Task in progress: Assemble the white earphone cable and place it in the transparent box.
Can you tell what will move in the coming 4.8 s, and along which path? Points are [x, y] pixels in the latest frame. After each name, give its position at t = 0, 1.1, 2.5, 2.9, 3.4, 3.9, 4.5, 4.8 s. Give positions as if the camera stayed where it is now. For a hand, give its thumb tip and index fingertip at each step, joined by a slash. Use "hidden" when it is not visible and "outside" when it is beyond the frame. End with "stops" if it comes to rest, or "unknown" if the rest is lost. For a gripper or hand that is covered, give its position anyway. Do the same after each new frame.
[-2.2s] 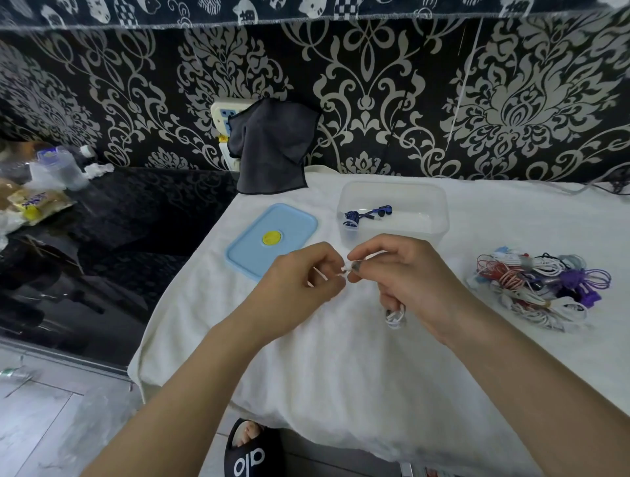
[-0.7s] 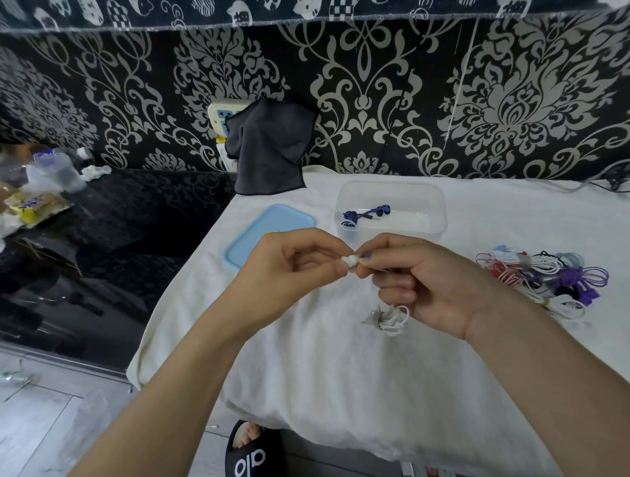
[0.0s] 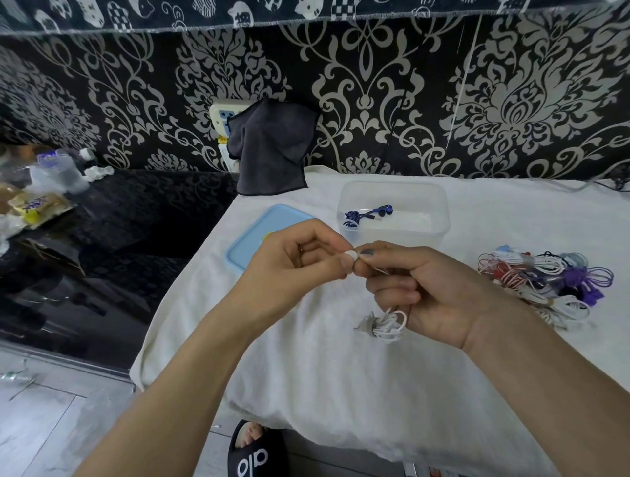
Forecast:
white earphone cable: [386, 324] [384, 326] [388, 178] [361, 218] [365, 222] [372, 217] stops
white earphone cable: hidden hidden hidden hidden hidden [489, 292] [502, 315] [449, 299]
left hand: [350, 262]/[347, 258] [349, 249]/[348, 256] [345, 193]/[352, 191] [336, 207]/[346, 209] [348, 214]/[350, 218] [385, 281]/[370, 272] [438, 328]/[413, 291] [460, 326]/[438, 304]
right hand: [362, 265]/[360, 261] [358, 258]/[348, 253] [373, 140]/[366, 136] [368, 211]/[358, 216] [377, 217]/[372, 224] [497, 288]/[490, 273] [487, 281]/[494, 277] [448, 273]/[448, 265]

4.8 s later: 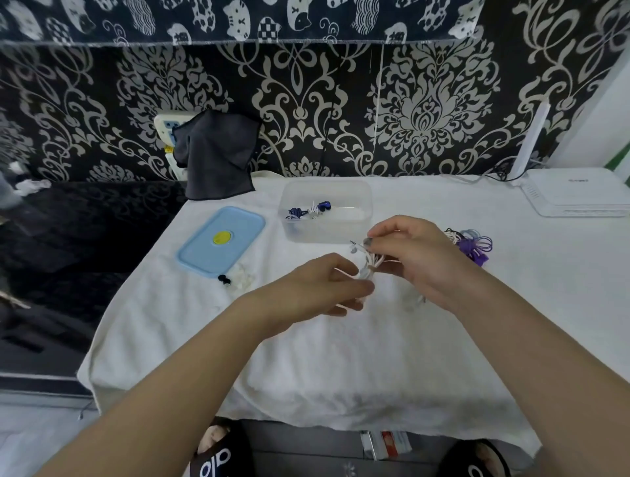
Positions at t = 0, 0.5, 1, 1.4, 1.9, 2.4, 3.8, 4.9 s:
white earphone cable: [368, 266] [343, 286] [350, 307] [348, 302] [291, 272] [299, 269] [321, 265] [324, 270]
left hand: [374, 283]/[362, 272] [329, 271]/[341, 271] [315, 254]/[314, 269] [239, 259]/[243, 261] [243, 284]/[248, 279] [248, 281]/[242, 272] [294, 290]/[289, 279] [267, 276]/[273, 271]
right hand: [366, 245]/[367, 240] [344, 264]/[333, 255] [318, 272]/[319, 264] [306, 263]/[301, 260] [293, 265]/[287, 266] [299, 269]/[294, 269] [320, 267]/[314, 269] [320, 267]/[314, 270]

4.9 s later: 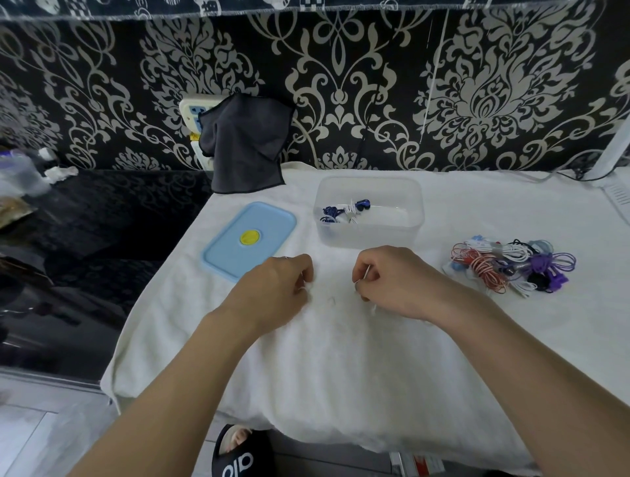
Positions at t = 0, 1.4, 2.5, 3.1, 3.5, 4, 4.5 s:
white earphone cable: [366, 285] [395, 305] [390, 298] [381, 304] [381, 306] [372, 303] [370, 305]
small white ear tip: [308, 287] [332, 268] [331, 257] [335, 251] [337, 248] [340, 230] [336, 234]
left hand: [300, 286]/[306, 280] [330, 280]/[326, 272] [322, 266]/[330, 256] [329, 257]/[334, 245] [331, 255]/[333, 246] [335, 235]/[330, 230] [331, 237]/[324, 234]
right hand: [361, 281]/[355, 284] [344, 264]/[339, 260] [342, 252]/[343, 249] [343, 253]/[347, 248] [347, 249]/[348, 246] [347, 235]/[348, 233] [344, 239]/[347, 234]

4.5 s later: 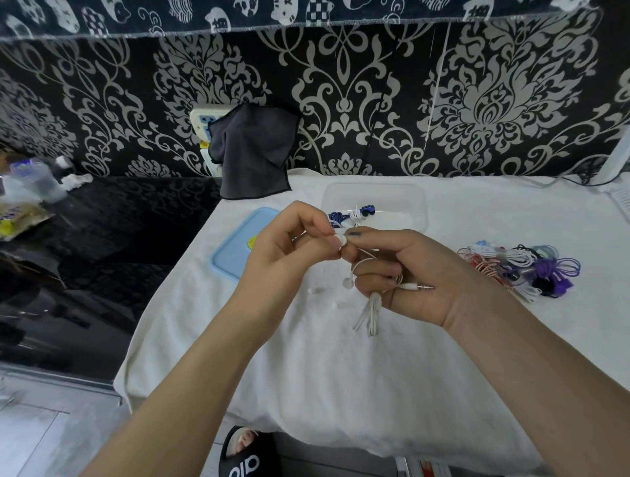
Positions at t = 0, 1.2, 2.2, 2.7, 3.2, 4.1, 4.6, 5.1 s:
white earphone cable: [373, 309] [372, 308] [371, 310] [371, 310] [370, 303] [385, 309] [391, 309] [390, 304]
small white ear tip: [342, 305] [342, 305] [342, 305] [342, 305] hidden hidden hidden [336, 262]
left hand: [336, 242]/[329, 239] [340, 241]/[330, 236] [323, 228]/[337, 230] [333, 239]/[337, 245] [347, 276]/[352, 276] [333, 242]/[331, 261] [331, 301]/[332, 294] [335, 267]/[332, 263]
right hand: [348, 244]/[351, 239] [348, 241]/[343, 234] [343, 240]/[334, 238] [348, 245]/[345, 241] [355, 244]/[346, 230] [339, 253]/[335, 255] [348, 259]/[346, 260] [350, 252]/[347, 250]

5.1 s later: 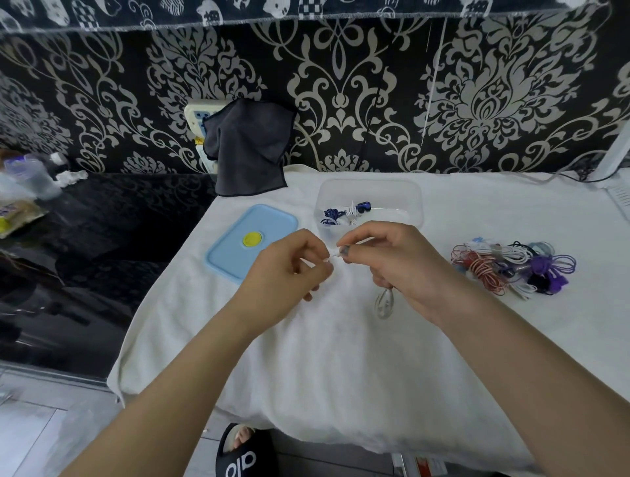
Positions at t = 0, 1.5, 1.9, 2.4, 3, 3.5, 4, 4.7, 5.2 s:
white earphone cable: [384, 301] [375, 304] [371, 305] [367, 306] [363, 281] [382, 208] [357, 210] stops
white earphone cable: hidden hidden hidden hidden hidden [477, 315] [477, 315] [467, 319] [458, 323]
small white ear tip: [328, 260] [335, 247] [336, 246] [336, 238] hidden hidden hidden hidden hidden
left hand: [329, 264]/[325, 260] [330, 253]/[337, 243] [333, 251]/[336, 244] [329, 240]/[337, 239] [311, 205]/[324, 211] [328, 219]/[324, 202] [336, 226]/[322, 215] [391, 322]/[382, 284] [394, 322]/[406, 298]
right hand: [344, 249]/[341, 247] [346, 245]/[336, 241] [345, 246]/[343, 243] [343, 242]/[347, 240] [352, 215]/[355, 215] [361, 189]/[358, 189] [351, 179]/[363, 170] [456, 307]/[454, 301] [411, 298]/[416, 304]

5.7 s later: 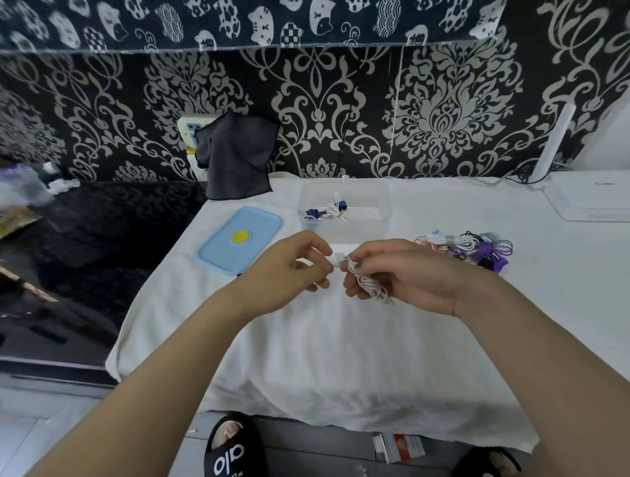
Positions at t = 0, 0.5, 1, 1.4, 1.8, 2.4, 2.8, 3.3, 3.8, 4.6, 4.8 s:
white earphone cable: [368, 283] [374, 293] [332, 269] [330, 279] [364, 299] [368, 292] [365, 290] [363, 286] [359, 282] [357, 275] [359, 272]
small white ear tip: [291, 274] [291, 274] [291, 274] [291, 274] [291, 274] [291, 271] [291, 268] [301, 256] [303, 251] [308, 243] [310, 244]
left hand: [323, 265]/[328, 256] [273, 276]/[280, 265] [254, 276]/[266, 265] [259, 283]/[266, 279] [265, 275]/[268, 276] [288, 282]/[292, 269] [285, 274]/[295, 261] [300, 264]/[301, 249] [299, 260]/[296, 251] [303, 250]/[307, 239] [305, 251]/[308, 239]
right hand: [355, 270]/[345, 273] [326, 262]/[329, 273] [322, 272]/[317, 282] [325, 287]/[314, 285] [308, 283]/[299, 273] [316, 262]/[316, 253] [314, 254]/[306, 258] [312, 248]/[306, 247] [314, 245]/[306, 242] [318, 240]/[313, 239] [319, 240]/[312, 241]

